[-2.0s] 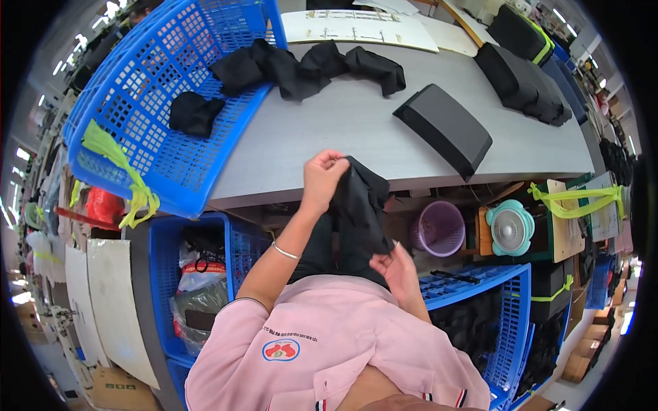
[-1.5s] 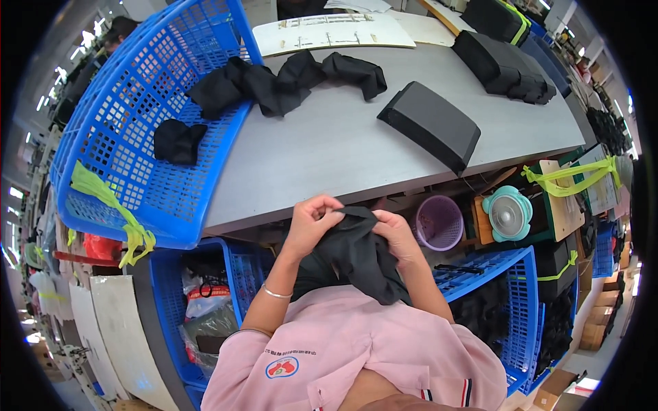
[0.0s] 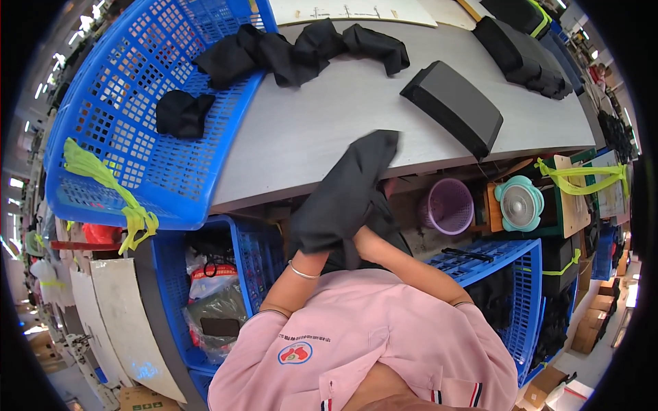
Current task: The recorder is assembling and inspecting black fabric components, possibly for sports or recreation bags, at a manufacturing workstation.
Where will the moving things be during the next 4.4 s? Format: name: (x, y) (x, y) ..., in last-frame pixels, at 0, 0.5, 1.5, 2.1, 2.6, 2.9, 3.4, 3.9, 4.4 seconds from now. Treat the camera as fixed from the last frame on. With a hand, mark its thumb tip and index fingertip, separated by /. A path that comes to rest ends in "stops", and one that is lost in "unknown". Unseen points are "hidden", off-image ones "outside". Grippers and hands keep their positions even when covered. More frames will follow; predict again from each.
black fabric sleeve with loop: (344, 195) (319, 221) (320, 235) (335, 227) (337, 210) (346, 224) (341, 224) (350, 155) (354, 130)
left hand: (353, 195)/(349, 171) (326, 158)/(329, 143) (338, 164)/(339, 154) (363, 221)/(365, 190) (360, 202)/(363, 172) (362, 219)/(370, 194) (354, 211)/(361, 189) (339, 202)/(341, 192) (347, 160)/(356, 158)
right hand: (335, 214)/(324, 210) (346, 256)/(349, 255) (379, 210)/(373, 206) (392, 186)/(384, 193) (379, 201)/(389, 171) (387, 200)/(381, 191) (379, 211)/(377, 203) (404, 109)/(396, 111) (365, 179)/(368, 168)

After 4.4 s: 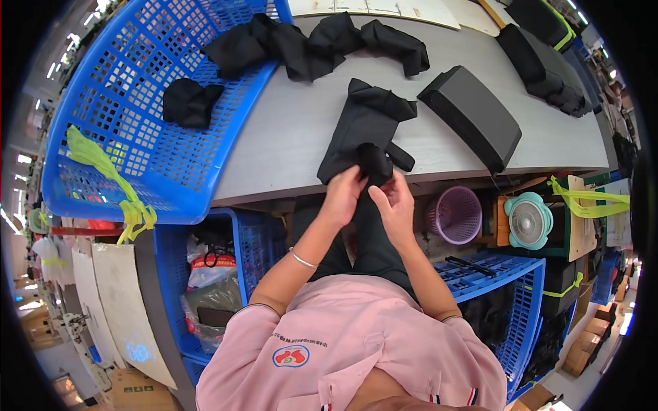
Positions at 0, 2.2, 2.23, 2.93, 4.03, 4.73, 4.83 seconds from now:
black fabric sleeve with loop: (365, 134) (369, 127) (369, 127) (347, 114) stops
dark gray stiffener sheet: (474, 114) (474, 114) (474, 114) (475, 111) (390, 187) (368, 186) (370, 193)
left hand: (355, 164)/(365, 162) (359, 148)/(367, 132) (362, 147)/(367, 133) (376, 137)/(365, 113) (392, 206)/(411, 193) (346, 193)/(347, 177) (329, 173)/(322, 156)
right hand: (373, 186)/(378, 173) (385, 184)/(393, 171) (381, 186)/(386, 174) (484, 131)/(488, 123) (408, 235)/(407, 234) (385, 239)/(394, 214) (388, 235)/(397, 208)

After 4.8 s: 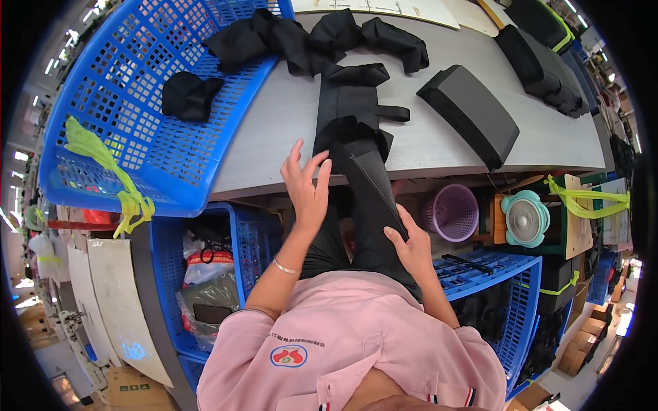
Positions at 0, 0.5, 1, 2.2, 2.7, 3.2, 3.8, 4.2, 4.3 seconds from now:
black fabric sleeve with loop: (347, 106) (392, 125) (399, 153) (412, 143) (393, 145) (401, 142) (392, 160) (367, 184) (373, 184)
left hand: (329, 166)/(322, 150) (391, 204)/(410, 197) (374, 215)/(365, 172) (366, 211)/(369, 180) (343, 204)/(344, 179) (365, 200)/(371, 198) (352, 209)/(350, 196) (347, 192)/(345, 182) (356, 193)/(358, 186)
right hand: (388, 229)/(397, 203) (388, 197)/(388, 185) (407, 180)/(403, 166) (398, 188)/(410, 172) (377, 201)/(380, 178) (363, 201)/(365, 183) (363, 216)/(364, 210) (356, 243)/(354, 234) (363, 252)/(361, 244)

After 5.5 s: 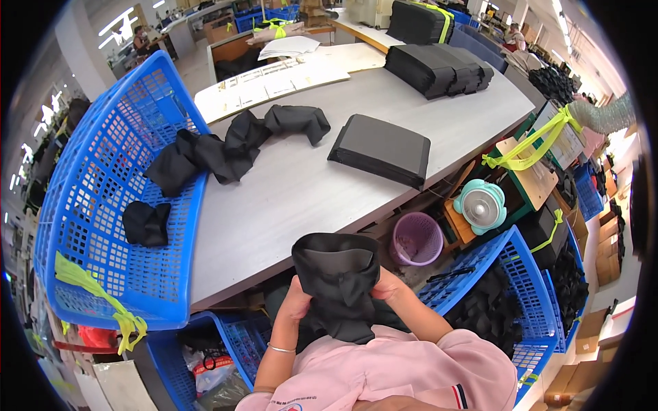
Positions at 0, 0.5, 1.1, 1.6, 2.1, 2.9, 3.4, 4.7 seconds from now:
black fabric sleeve with loop: (337, 283) (329, 269) (334, 275) (329, 268) (354, 280) hidden hidden hidden
black fabric sleeve with loop: (299, 119) (299, 119) (299, 119) (299, 119) (299, 119) (299, 119) (299, 119) (359, 254)
left hand: (324, 283)/(325, 268) (326, 278)/(320, 269) (332, 278)/(328, 269) (322, 276)/(318, 268) (341, 291)/(340, 277) (262, 246)/(262, 240) (323, 170)/(318, 158) (388, 305)/(398, 295)
right hand: (349, 270)/(337, 256) (349, 267)/(351, 261) (348, 261)/(353, 257) (361, 274)/(352, 265) (376, 279)/(372, 275) (454, 234)/(462, 224) (325, 225)/(320, 214) (327, 210)/(325, 200)

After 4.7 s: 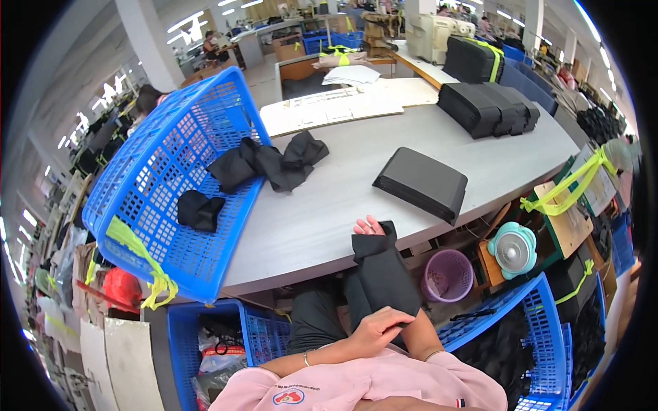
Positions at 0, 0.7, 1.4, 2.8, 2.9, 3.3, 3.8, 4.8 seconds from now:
black fabric sleeve with loop: (383, 272) (365, 268) (353, 268) (372, 286) (359, 275) (340, 289) (360, 289) (338, 239)
left hand: (399, 322)/(409, 314) (346, 269)/(354, 270) (343, 248)/(343, 249) (390, 291)/(397, 278) (369, 278)/(372, 261) (352, 282)/(354, 263) (356, 296)/(362, 278) (327, 268)/(334, 259)
right hand: (365, 230)/(364, 221) (384, 263)/(349, 253) (370, 291)/(384, 268) (334, 313)/(332, 318) (345, 313)/(342, 317) (377, 267)/(380, 265) (395, 235)/(383, 237) (375, 208)/(371, 204)

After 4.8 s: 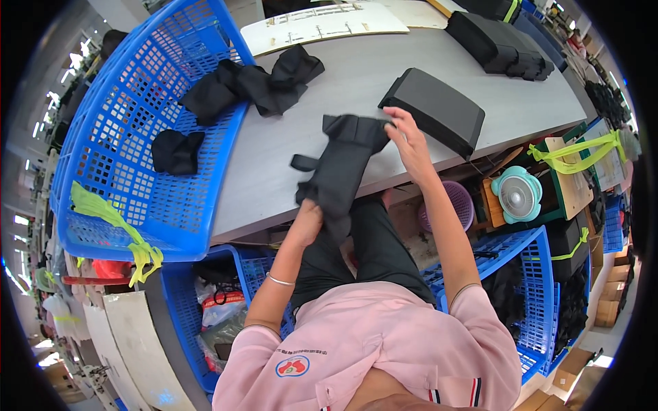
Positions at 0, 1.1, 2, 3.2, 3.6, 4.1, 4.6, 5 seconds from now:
black fabric sleeve with loop: (341, 170) (347, 148) (344, 143) (348, 127) (343, 126) (338, 134) stops
dark gray stiffener sheet: (437, 107) (437, 107) (437, 107) (437, 107) (437, 107) (435, 102) (437, 112) (369, 189)
left hand: (328, 203)/(335, 192) (355, 197)/(343, 191) (324, 170)/(313, 161) (355, 171)/(344, 164) (334, 166)/(337, 148) (330, 177)/(326, 158) (386, 201)/(381, 178) (361, 216)/(391, 190)
right hand: (387, 135)/(381, 130) (363, 190)/(364, 186) (392, 161)/(398, 152) (427, 126)/(435, 117) (370, 143)/(384, 140) (441, 131)/(452, 110) (441, 151)/(445, 151) (392, 240)/(393, 237)

